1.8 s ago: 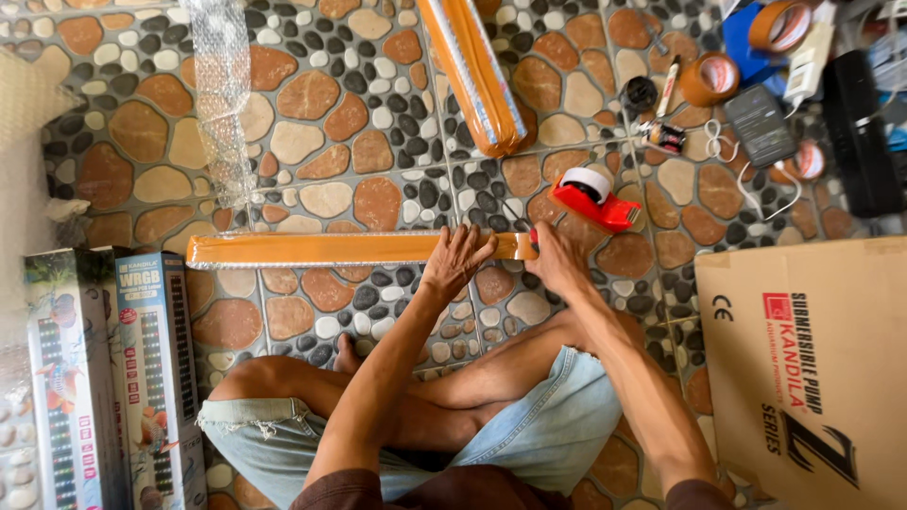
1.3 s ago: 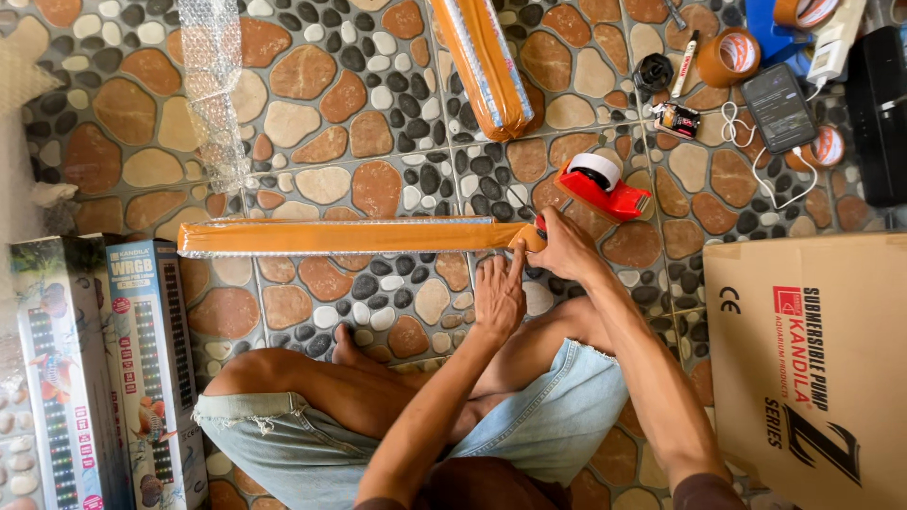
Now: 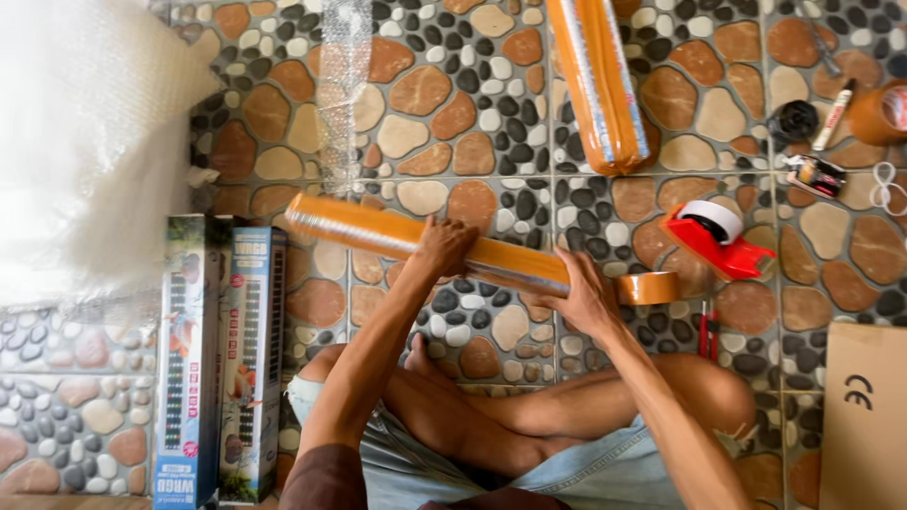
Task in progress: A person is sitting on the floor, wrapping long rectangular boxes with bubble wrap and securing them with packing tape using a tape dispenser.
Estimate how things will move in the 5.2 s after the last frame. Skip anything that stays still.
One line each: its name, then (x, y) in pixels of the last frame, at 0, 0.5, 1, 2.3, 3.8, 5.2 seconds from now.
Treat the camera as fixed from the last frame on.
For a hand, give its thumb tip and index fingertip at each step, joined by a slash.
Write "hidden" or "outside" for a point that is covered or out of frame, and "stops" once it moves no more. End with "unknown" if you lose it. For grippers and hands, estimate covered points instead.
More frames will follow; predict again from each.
long orange-taped package: (429, 245) (523, 110) (494, 50) (619, 86) stops
bubble wrap sheet: hidden hidden (28, 140) (450, 211) (440, 218) (495, 223)
bubble wrap sheet: hidden hidden hidden (417, 247) (464, 235) (483, 247)
left hand: (472, 282)/(485, 236) (458, 297)/(461, 250) (153, 184)/(87, 157) (397, 264)/(377, 244) (425, 298)/(392, 270) (351, 255)/(326, 247)
right hand: (534, 302)/(557, 254) (561, 227)/(568, 232) (525, 239)/(544, 206) (545, 299)/(555, 254) (497, 261)/(497, 258) (615, 272)/(623, 275)

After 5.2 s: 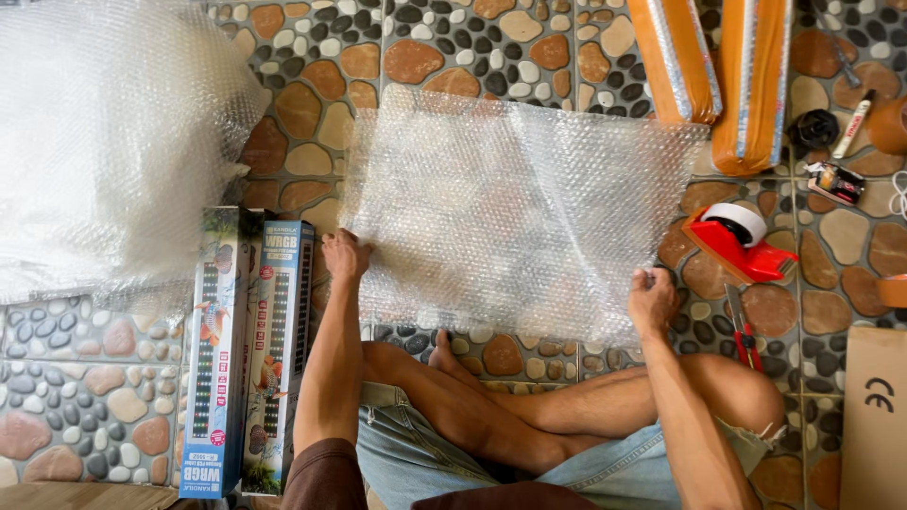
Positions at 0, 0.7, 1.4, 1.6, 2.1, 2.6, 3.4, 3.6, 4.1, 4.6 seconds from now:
bubble wrap sheet: (517, 220) (500, 222) (500, 229) (498, 221) (490, 212) (490, 212) (490, 212) (488, 217) (493, 196) (499, 202)
bubble wrap sheet: (510, 241) (495, 237) hidden hidden hidden hidden hidden hidden (489, 272) (489, 272)
long WRGB aquarium light box: (215, 351) (215, 351) (212, 344) (248, 323) (484, 244) (494, 239) stops
left hand: (378, 246)/(353, 238) (360, 253)/(352, 258) (247, 347)/(179, 348) (272, 358)/(226, 335) (486, 278)/(495, 216) (398, 223)/(361, 198) (425, 291)/(413, 267) (490, 343)/(483, 304) (458, 223)/(453, 221) (437, 244)/(435, 224)
right hand: (640, 269)/(647, 273) (649, 264)/(653, 266) (634, 267)/(646, 260) (592, 277)/(600, 265) (614, 254)/(635, 257) (616, 268)/(650, 262) (548, 344)/(554, 323) (553, 325)/(557, 327) (588, 239)/(595, 210) (575, 270)/(575, 233)

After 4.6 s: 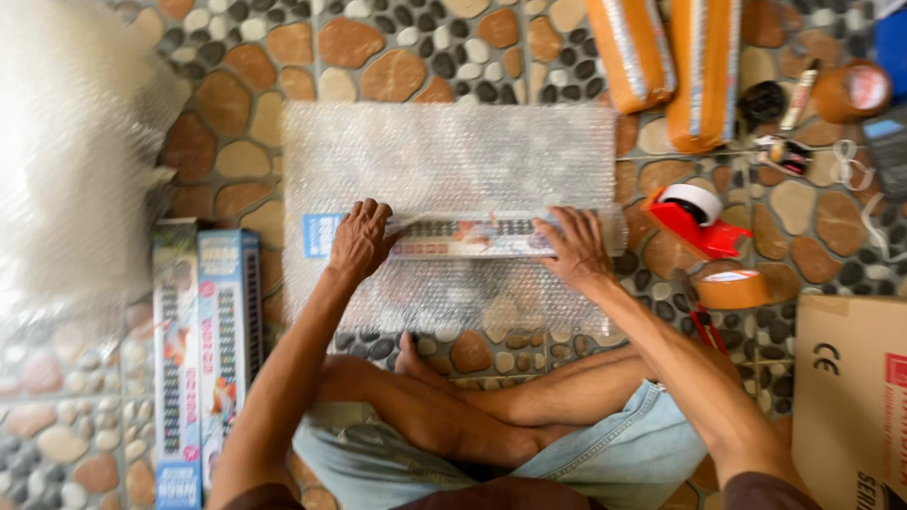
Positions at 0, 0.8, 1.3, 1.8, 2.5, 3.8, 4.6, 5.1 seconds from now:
red tape dispenser: (694, 221) (694, 221) (694, 221) (694, 221) (694, 221) (652, 192) stops
bubble wrap sheet: (453, 198) (448, 198) (446, 210) (444, 183) (445, 198) (421, 212) (426, 212) (431, 208)
long WRGB aquarium light box: (451, 235) (444, 231) (443, 218) (437, 182) (442, 202) (423, 214) (427, 215) (431, 211)
left hand: (391, 248)/(386, 228) (439, 283)/(427, 219) (455, 224)/(420, 212) (475, 185)/(449, 167) (474, 212)/(465, 166) (461, 224)/(452, 209) (459, 224)/(452, 210) (467, 216)/(459, 203)
right hand: (536, 266)/(533, 229) (533, 267)/(540, 219) (535, 224)/(541, 204) (519, 151)/(530, 132) (535, 215)/(530, 183) (686, 221)/(684, 224) (572, 195)/(577, 202) (652, 236)/(704, 212)

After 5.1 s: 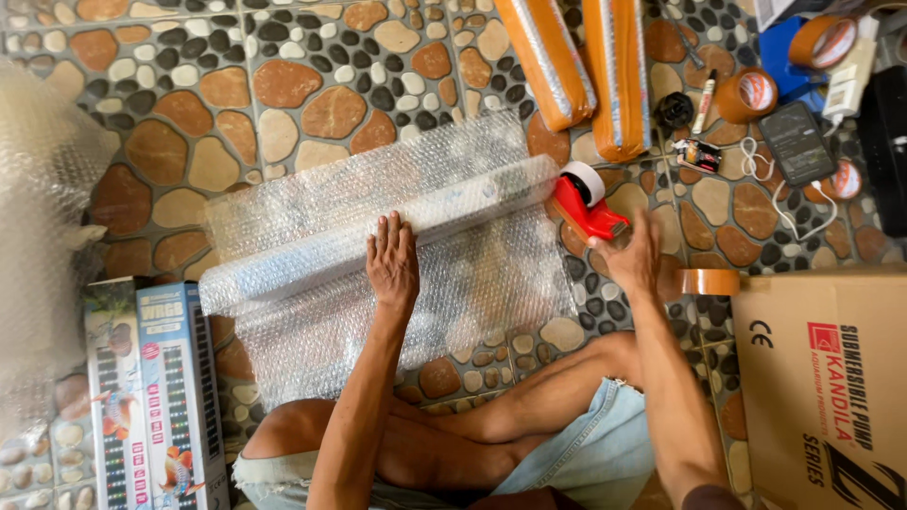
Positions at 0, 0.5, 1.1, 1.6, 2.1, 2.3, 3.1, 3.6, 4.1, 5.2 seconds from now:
bubble wrap sheet: (381, 235) (390, 231) (391, 227) (390, 227) (382, 233) (386, 228) (395, 222) (388, 227) (528, 158) (498, 222)
long WRGB aquarium light box: (381, 238) (390, 234) (391, 230) (390, 230) (382, 236) (386, 231) (396, 225) (388, 230) (515, 190) (496, 253)
left hand: (417, 239)/(407, 228) (415, 241)/(413, 232) (414, 236)/(410, 241) (417, 235)/(412, 239) (418, 239)/(403, 234) (358, 273)/(355, 253) (316, 289)/(318, 291) (424, 253)/(399, 197) (508, 241)/(475, 175) (494, 94)/(501, 51)
right hand: (593, 241)/(635, 214) (597, 229)/(617, 222) (573, 257)/(579, 256) (430, 239)/(454, 235) (613, 226)/(623, 221) (618, 220)/(623, 220) (311, 265)/(336, 266) (458, 267)/(467, 265) (558, 174)/(579, 135) (516, 117)/(517, 69)

